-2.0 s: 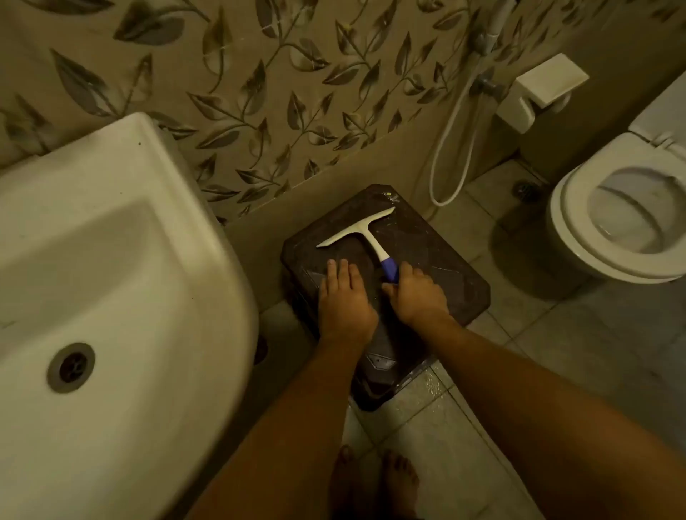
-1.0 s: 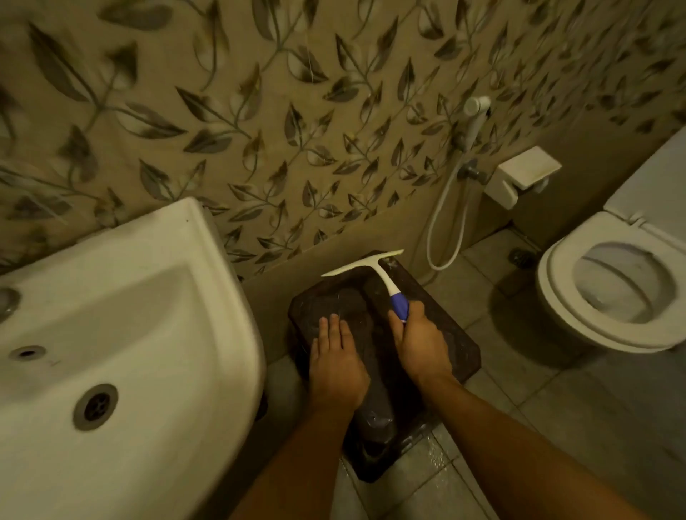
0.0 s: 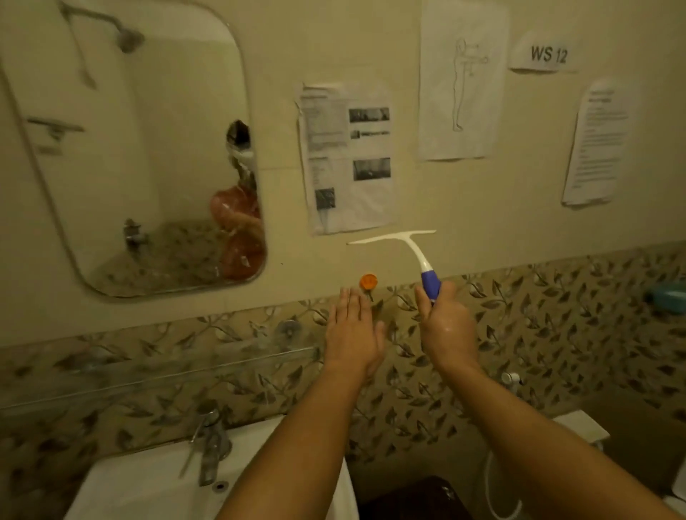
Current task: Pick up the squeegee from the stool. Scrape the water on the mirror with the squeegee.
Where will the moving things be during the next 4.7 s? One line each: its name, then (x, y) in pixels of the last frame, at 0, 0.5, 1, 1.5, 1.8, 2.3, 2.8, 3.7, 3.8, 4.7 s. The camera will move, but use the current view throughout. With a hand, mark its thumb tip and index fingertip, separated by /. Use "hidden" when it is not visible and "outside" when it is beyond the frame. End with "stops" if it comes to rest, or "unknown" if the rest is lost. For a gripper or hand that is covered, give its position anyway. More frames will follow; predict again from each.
white squeegee with blue handle: (415, 248) (315, 98) (203, 23) (185, 6) (187, 12) (191, 23) (200, 68) outside outside (215, 91)
left hand: (379, 318)/(360, 290) (256, 218)/(231, 173) (148, 223)/(101, 144) (144, 234)/(121, 168) (145, 232)/(126, 168) (136, 227)/(130, 171) (130, 220)/(127, 171) (137, 224)/(126, 175) (134, 225)/(127, 179) (141, 223)/(129, 172)
right hand: (420, 288)/(433, 294) (301, 145)/(329, 150) (179, 62)/(210, 65) (165, 46)/outside (170, 52)/(174, 2) (175, 64)/(181, 11) (179, 102)/(190, 65) (149, 13)/outside (155, 17)/outside (201, 125)/(207, 86)

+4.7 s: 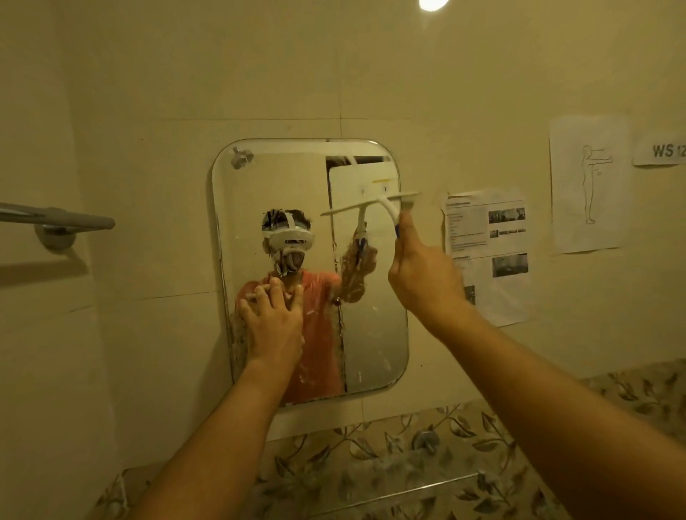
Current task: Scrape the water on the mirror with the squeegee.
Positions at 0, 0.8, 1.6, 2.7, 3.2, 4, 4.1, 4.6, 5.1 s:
white squeegee with blue handle: (390, 209) (374, 149) (392, 185) (383, 248) (379, 278) (352, 187) (338, 163) (319, 141) (320, 197)
left hand: (301, 330)/(295, 281) (293, 327)/(291, 295) (300, 327)/(295, 281) stops
right hand: (396, 244)/(404, 209) (375, 181)/(376, 138) (397, 208)/(396, 183) (381, 280)/(397, 247) (374, 316)/(390, 282) (355, 221)/(365, 177) (343, 197)/(350, 150) (326, 175)/(326, 127) (321, 239)/(332, 190)

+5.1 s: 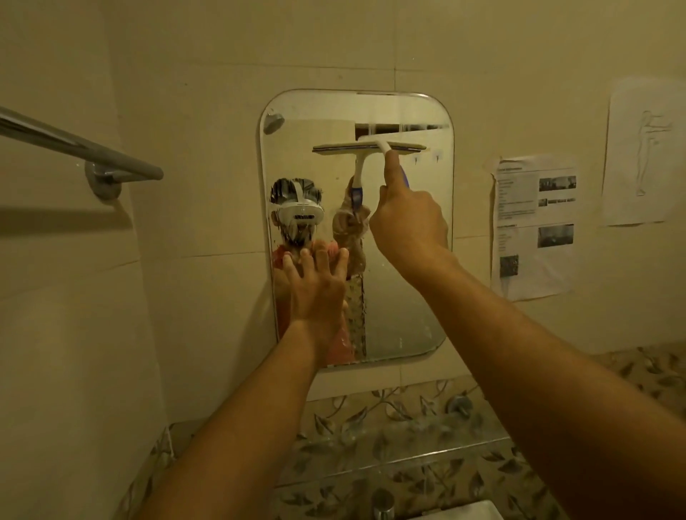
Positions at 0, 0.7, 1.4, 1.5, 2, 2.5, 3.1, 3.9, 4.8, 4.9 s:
white squeegee with blue handle: (386, 150) (390, 245) (398, 88) (399, 88) (404, 151) (402, 230) (398, 214) (322, 84) (310, 169) (310, 183)
left hand: (345, 301)/(340, 246) (345, 298)/(341, 247) (340, 299)/(338, 247) (340, 297)/(339, 249) (341, 297)/(339, 245) (344, 300)/(340, 246) (316, 315)/(305, 262) (307, 306)/(303, 260) (303, 313)/(296, 285) (304, 304)/(297, 284)
right hand: (384, 196)/(399, 143) (388, 297)/(408, 246) (402, 128)/(410, 72) (402, 130)/(407, 75) (403, 192)/(416, 141) (400, 280)/(419, 230) (395, 258)/(415, 215) (325, 153)/(335, 81) (312, 231)/(324, 168) (311, 250)/(326, 185)

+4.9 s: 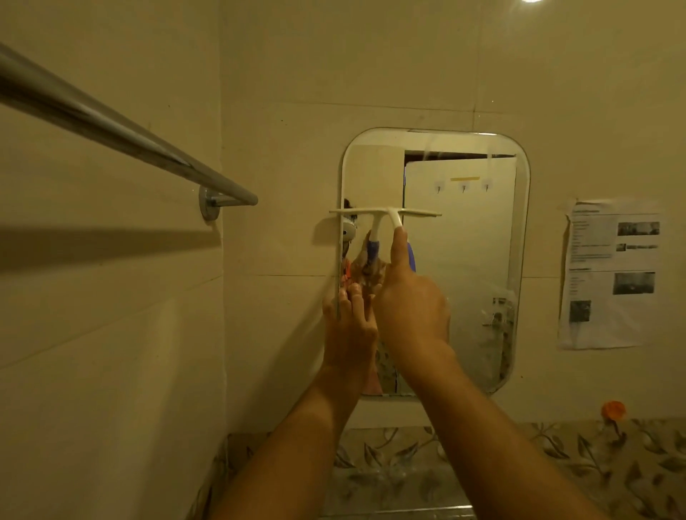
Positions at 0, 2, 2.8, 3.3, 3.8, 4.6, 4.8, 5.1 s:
white squeegee with blue handle: (396, 219) (406, 214) (411, 168) (405, 257) (458, 127) (422, 245) (413, 267) (404, 207)
left hand: (367, 331)/(361, 310) (380, 329)/(367, 293) (375, 343)/(369, 295) (383, 340)/(373, 289) (366, 357)/(365, 307) (379, 344)/(368, 292) (383, 344)/(368, 290) (364, 354)/(365, 313)
right hand: (390, 282)/(412, 222) (399, 243)/(412, 213) (409, 197)/(418, 169) (394, 296)/(412, 256) (454, 151)/(467, 120) (411, 282)/(430, 245) (402, 314)/(425, 268) (405, 247)/(418, 207)

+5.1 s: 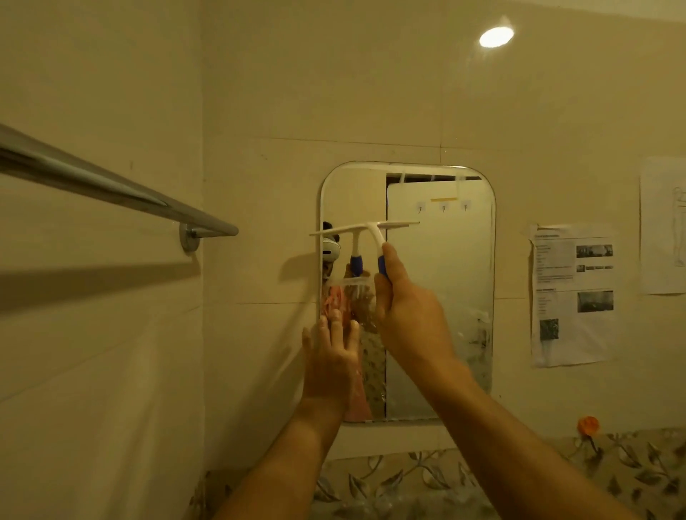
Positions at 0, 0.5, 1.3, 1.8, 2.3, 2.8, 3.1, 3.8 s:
white squeegee with blue handle: (378, 237) (359, 266) (373, 322) (381, 331) (410, 232) (411, 300) (416, 335) (474, 229)
left hand: (346, 380)/(346, 338) (347, 383)/(340, 338) (321, 268)/(325, 239) (325, 279)/(325, 234) (317, 278)/(326, 240) (316, 279)/(328, 241) (321, 275)/(324, 247) (328, 285)/(320, 254)
right hand: (380, 274)/(391, 236) (364, 323)/(375, 273) (375, 397)/(391, 338) (377, 391)/(400, 337) (407, 260)/(417, 227) (408, 350)/(424, 301) (414, 385)/(430, 339) (469, 246)/(481, 220)

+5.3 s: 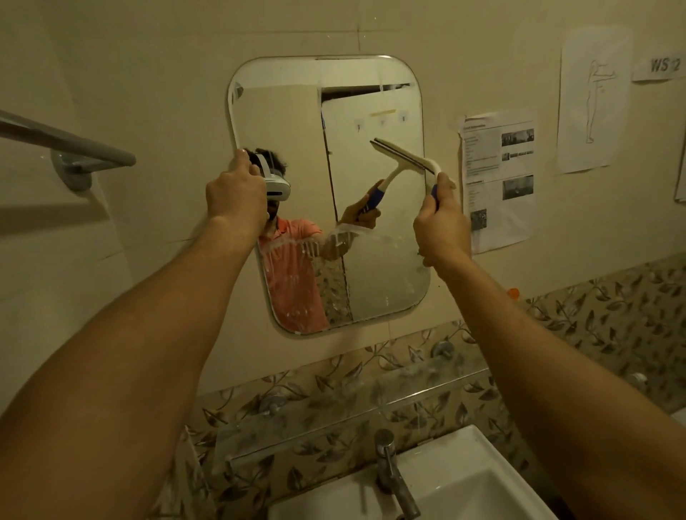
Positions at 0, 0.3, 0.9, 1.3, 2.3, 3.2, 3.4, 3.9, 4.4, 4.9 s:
white squeegee with blue handle: (433, 170) (430, 219) (418, 262) (379, 140) (370, 281) (296, 242) (305, 267) (317, 312) (282, 270) (308, 292)
right hand: (432, 195)/(445, 172) (422, 247)/(436, 222) (412, 290)/(423, 262) (380, 174)/(389, 134) (371, 325)/(382, 283) (319, 302)/(312, 250) (328, 328)/(321, 276) (335, 369)/(339, 321) (317, 320)/(303, 274) (343, 342)/(330, 294)

